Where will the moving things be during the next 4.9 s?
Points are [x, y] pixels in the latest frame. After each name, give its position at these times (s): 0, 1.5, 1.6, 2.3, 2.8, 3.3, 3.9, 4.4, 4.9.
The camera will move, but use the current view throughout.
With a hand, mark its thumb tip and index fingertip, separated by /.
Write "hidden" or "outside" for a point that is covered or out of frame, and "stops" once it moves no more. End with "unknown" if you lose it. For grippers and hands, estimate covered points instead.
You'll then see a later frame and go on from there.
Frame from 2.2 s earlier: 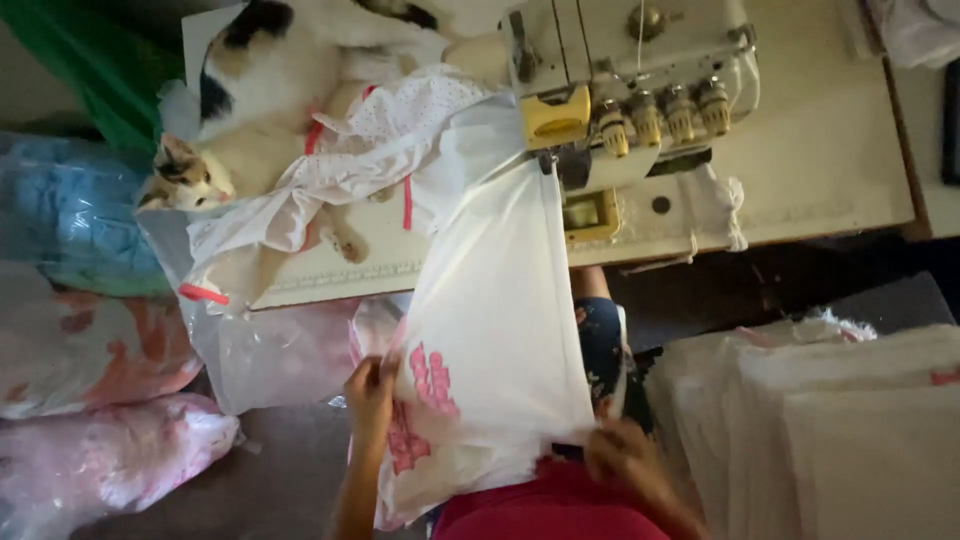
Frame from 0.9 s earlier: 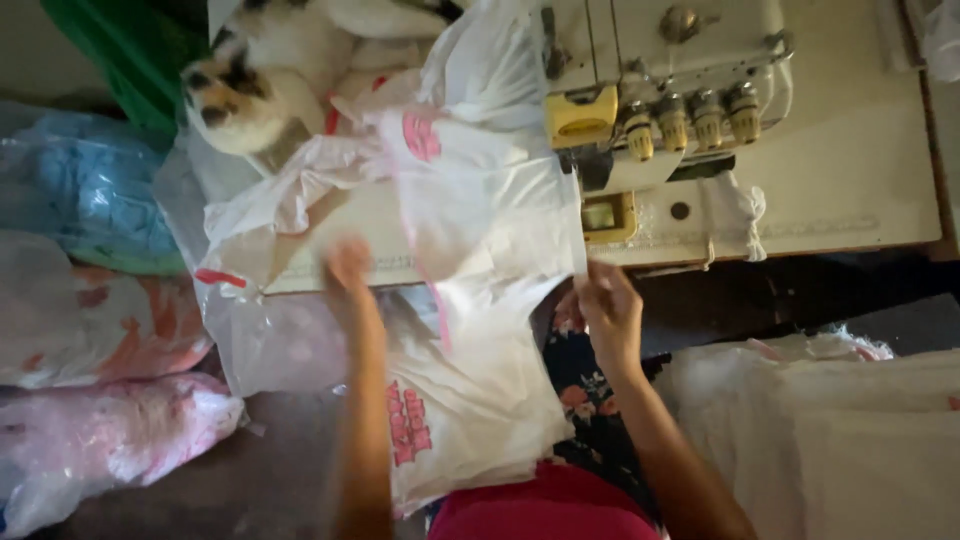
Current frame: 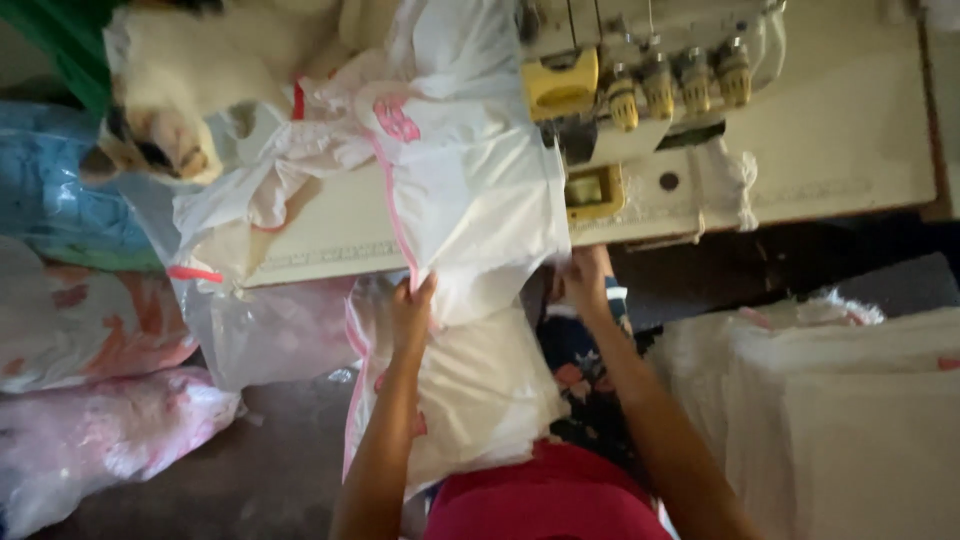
white garment with pink print: [468, 187] [457, 92] [411, 74] [390, 108] stops
white garment with pink print: [458, 397] [458, 397] [458, 397] [433, 390] [397, 414] [441, 350] [449, 333] [469, 268] [490, 261]
long white elastic strip: [561, 202] [569, 238] [596, 241] [576, 227] [576, 227] [576, 227] [603, 285] [570, 276] [573, 278]
left hand: [434, 276]/[427, 296] [444, 93]/[429, 104] [366, 60]/[308, 59] [476, 280]/[471, 279] [477, 295]/[474, 291] [517, 160]/[512, 126] [530, 207]/[541, 177] [462, 227]/[450, 239] [406, 326]/[401, 339]
right hand: [558, 260]/[546, 267] [586, 327]/[577, 341] [637, 350]/[627, 355] [532, 336]/[528, 327] [494, 345]/[504, 296] [526, 367]/[555, 381] [603, 199]/[583, 207] [576, 383]/[572, 382] [573, 379]/[562, 391]

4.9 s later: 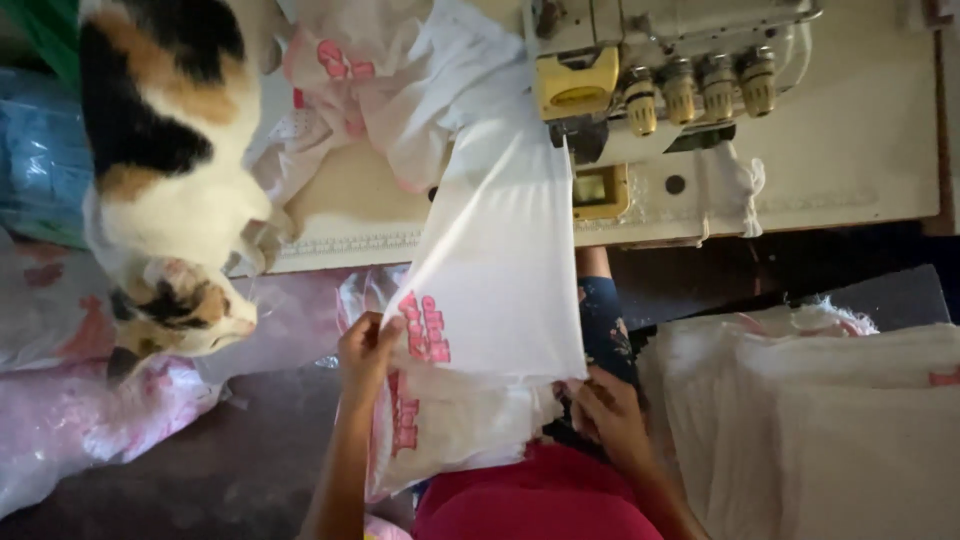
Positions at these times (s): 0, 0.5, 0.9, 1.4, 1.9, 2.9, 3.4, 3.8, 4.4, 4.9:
white garment with pink print: [495, 262] [468, 235] [450, 182] [465, 186] [471, 180] [464, 179] [469, 178] [474, 196] [461, 199] [423, 110]
long white elastic strip: [574, 278] [572, 244] [568, 197] [596, 285] [597, 241] [588, 256] [564, 245] [563, 232] [569, 221] [560, 185]
left hand: [401, 322]/[396, 335] [349, 234]/[345, 246] [303, 135]/[302, 143] [470, 278]/[468, 275] [431, 279]/[414, 279] [428, 276]/[412, 279] [428, 274]/[414, 278] [428, 296]/[421, 307] [382, 230]/[377, 247] [332, 129]/[331, 146]
right hand: [572, 381]/[559, 392] [577, 314]/[571, 297] [567, 222]/[565, 207] [569, 165]/[554, 172] [624, 341]/[639, 349] [581, 193]/[572, 201] [556, 340]/[557, 344] [560, 317]/[560, 324] [576, 290]/[567, 285] [566, 223]/[555, 228]

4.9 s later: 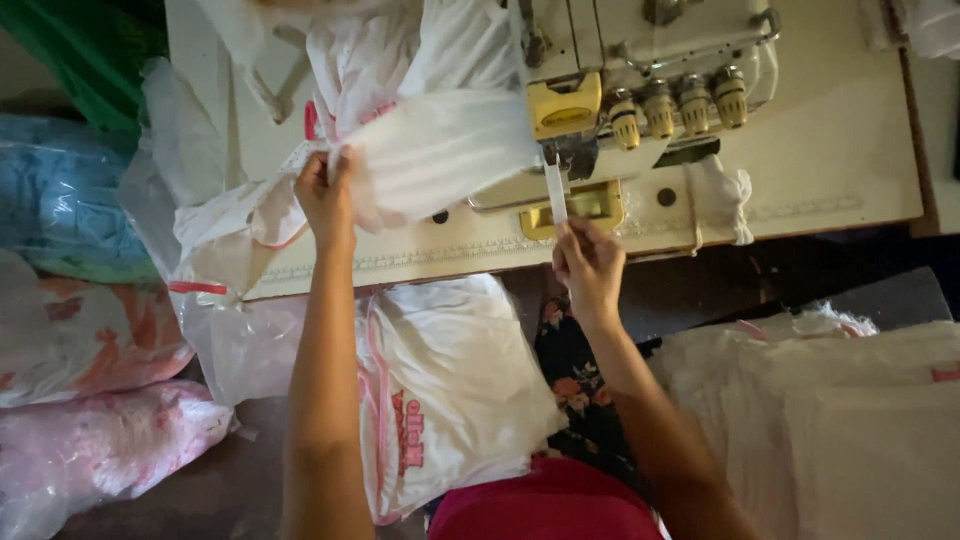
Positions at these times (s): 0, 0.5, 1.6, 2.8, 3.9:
white garment with pink print: [427, 127] [367, 135] [367, 158] stops
white garment with pink print: [458, 390] [458, 390] [454, 398] [488, 315] [490, 268]
long white elastic strip: [557, 195] [606, 276] [581, 251] [563, 251] [575, 276]
left hand: [344, 151]/[343, 168] [329, 171]/[261, 157] [493, 305]/[487, 301] [546, 201]/[551, 180] [367, 298]/[362, 314]
right hand: [563, 229]/[553, 234] [657, 416]/[656, 424] [534, 360]/[543, 330] [570, 332]/[554, 335] [586, 361]/[579, 343]

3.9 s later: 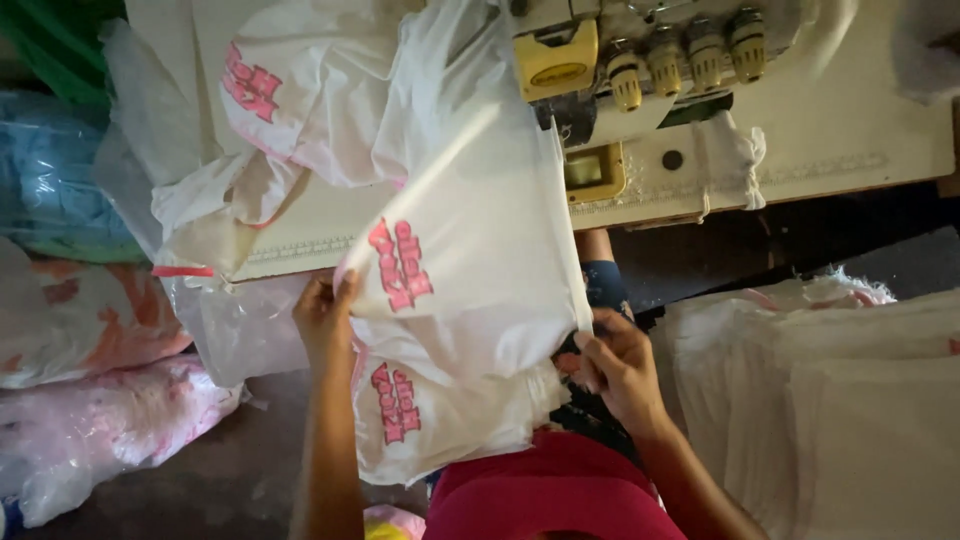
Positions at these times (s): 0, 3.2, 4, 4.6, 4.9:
white garment with pink print: [473, 247] [476, 206] stops
long white elastic strip: [570, 247] [768, 377] outside [869, 440] [775, 441]
left hand: [352, 276]/[347, 293] [811, 442]/[798, 414] [784, 517]/[793, 512] [889, 403]/[905, 418] [858, 480]/[836, 501]
right hand: [582, 338]/[574, 319] [771, 484]/[759, 512] outside outside [746, 475]/[775, 495]

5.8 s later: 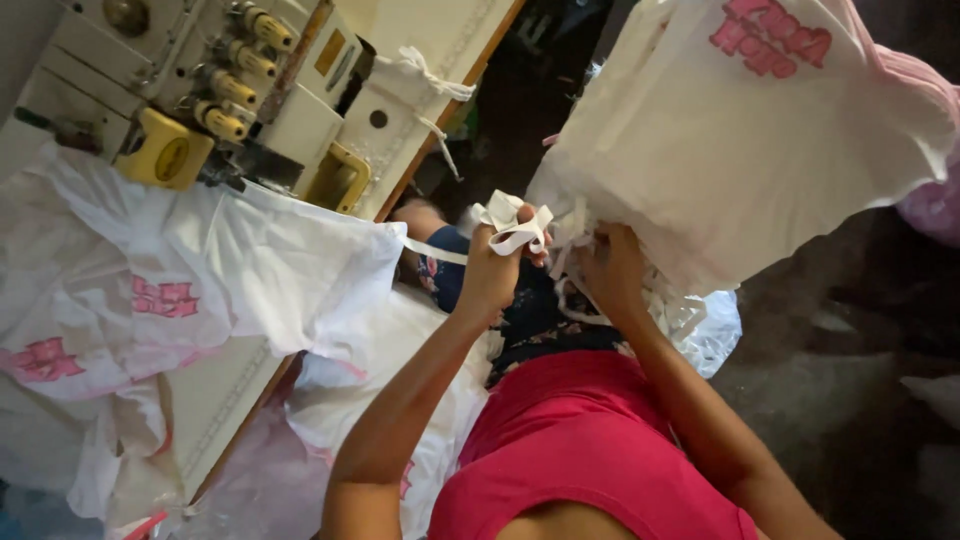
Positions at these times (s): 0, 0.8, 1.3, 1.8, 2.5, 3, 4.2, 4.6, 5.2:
white garment with pink print: [262, 278] [262, 278] [262, 278] [262, 278] [262, 278] [262, 278] [241, 271] [245, 260] [252, 259]
long white elastic strip: [533, 240] [477, 222] [419, 184] [495, 169] [616, 145] hidden [428, 249] [193, 230] [325, 234]
left hand: [528, 216]/[537, 221] [453, 184]/[461, 183] unknown
right hand: [584, 253]/[595, 240] [633, 219]/[632, 201] [621, 246]/[612, 230] [717, 276]/[739, 239] [699, 357]/[718, 339] [746, 210]/[691, 232] [526, 273]/[522, 253] [299, 196]/[301, 207] [411, 269]/[410, 253]

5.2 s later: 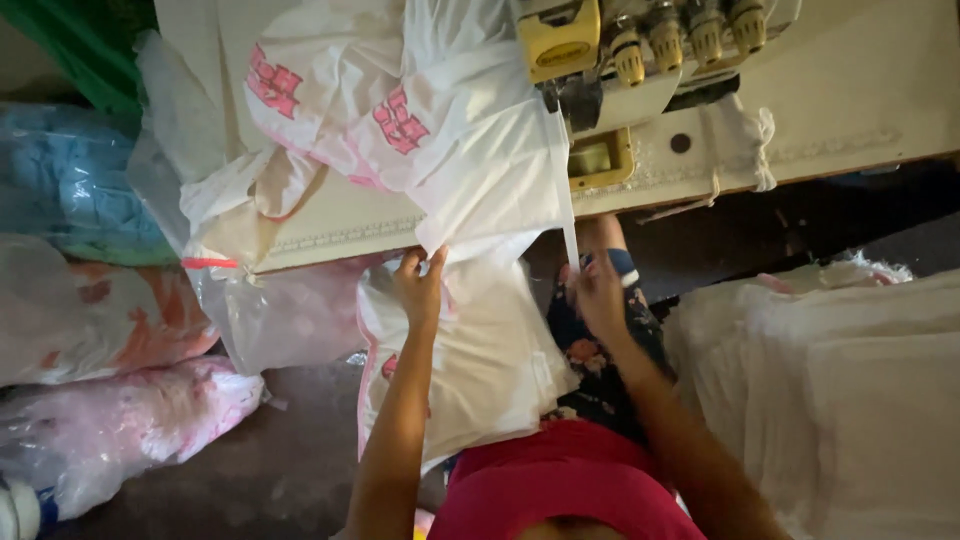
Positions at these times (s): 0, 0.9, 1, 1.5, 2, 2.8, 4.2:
white garment with pink print: [480, 158] [468, 155] [459, 141] [413, 78] [371, 93] [352, 69] [352, 69]
white garment with pink print: [473, 360] [473, 360] [473, 360] [473, 360] [473, 360] [410, 331] [486, 241]
long white elastic strip: [567, 202] [560, 182] [556, 158] [543, 113] [525, 182] [525, 182] [568, 244]
left hand: [447, 252]/[435, 254] [384, 226]/[382, 239] [374, 203]/[372, 217] [315, 93]/[306, 101] [338, 132]/[258, 115] [333, 230]/[338, 225] [435, 207]/[429, 222]
right hand: [567, 272]/[580, 260] [583, 272]/[585, 261] [578, 244]/[581, 234] [557, 176]/[557, 180] [672, 338]/[684, 318] [457, 396]/[481, 375] [583, 355]/[574, 351]

